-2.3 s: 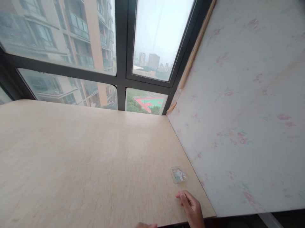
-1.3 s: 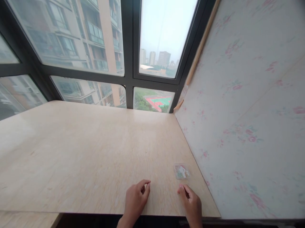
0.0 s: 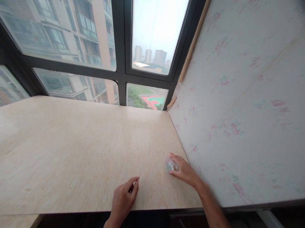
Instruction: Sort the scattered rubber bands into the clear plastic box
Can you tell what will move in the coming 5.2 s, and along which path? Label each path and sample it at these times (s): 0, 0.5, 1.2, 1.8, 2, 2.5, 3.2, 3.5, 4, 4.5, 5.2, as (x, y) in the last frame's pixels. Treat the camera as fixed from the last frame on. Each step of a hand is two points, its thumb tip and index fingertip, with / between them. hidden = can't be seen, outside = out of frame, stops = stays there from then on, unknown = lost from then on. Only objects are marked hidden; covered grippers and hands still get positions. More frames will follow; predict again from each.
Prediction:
clear plastic box: (172, 166) (132, 168) (103, 166) (105, 166) (103, 168) (103, 171) (89, 170) (67, 168) (38, 155) (39, 153) (129, 152)
clear plastic lid: (172, 165) (132, 166) (106, 164) (107, 165) (105, 166) (109, 163) (120, 153) (123, 154) (137, 162) (136, 163) (165, 166)
left hand: (138, 181)/(139, 180) (129, 180)/(122, 165) (102, 171)/(98, 159) (104, 172)/(101, 159) (103, 172)/(101, 159) (102, 175)/(102, 159) (78, 170)/(88, 161) (54, 167)/(69, 160) (42, 146)/(40, 150) (32, 140)/(40, 145) (127, 155)/(122, 142)
right hand: (171, 172)/(169, 153) (131, 176)/(134, 153) (109, 171)/(97, 162) (110, 170)/(100, 170) (110, 170)/(99, 170) (112, 164)/(104, 167) (120, 147)/(118, 148) (124, 148)/(122, 148) (137, 156)/(135, 155) (137, 157)/(135, 156) (168, 162)/(165, 159)

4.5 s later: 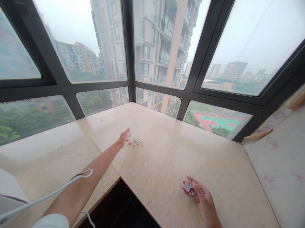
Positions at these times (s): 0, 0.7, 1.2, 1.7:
clear plastic box: (130, 136) (186, 171) outside outside
clear plastic lid: (189, 188) (236, 227) outside outside
left hand: (130, 127)/(131, 131) (186, 173)/(180, 156) outside/(243, 226) outside
right hand: (193, 182)/(187, 178) (245, 227)/(236, 216) outside outside

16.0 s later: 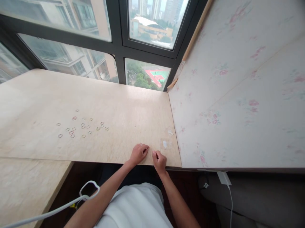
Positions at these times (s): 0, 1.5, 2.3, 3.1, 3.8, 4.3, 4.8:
small greenish rubber band: (107, 129) (107, 129) (107, 129) (108, 132) (166, 143) (167, 144) hidden
left hand: (147, 150)/(149, 150) (109, 140)/(110, 138) (108, 144)/(113, 142) (109, 144)/(113, 143) (112, 141)/(113, 140) stops
right hand: (154, 153)/(154, 159) (125, 147)/(131, 153) (108, 132)/(107, 129) (109, 132)/(108, 132) (164, 142)/(166, 145) (167, 144)/(167, 145) (164, 146)/(164, 146)

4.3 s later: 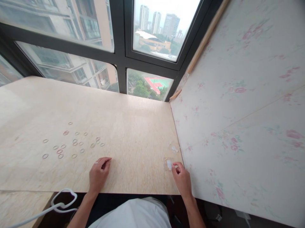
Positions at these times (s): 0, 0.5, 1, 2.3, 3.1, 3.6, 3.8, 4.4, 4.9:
clear plastic box: (170, 165) (168, 163) (155, 150) (154, 147) stops
small yellowish rubber band: (74, 156) (74, 156) (74, 156) (74, 156) (77, 155) (139, 147) (148, 143) (152, 141) hidden
left hand: (108, 161)/(111, 160) (108, 162)/(110, 161) (108, 163)/(110, 162) (84, 163)/(88, 158) (76, 157)/(80, 158) (139, 146)/(139, 146) (147, 143)/(149, 143) (150, 142)/(153, 142) (147, 141)/(149, 140)
right hand: (173, 166)/(173, 165) (169, 168)/(169, 165) (155, 153)/(154, 156) (149, 165)/(150, 164) (148, 164)/(149, 164) (149, 162)/(148, 164) stops

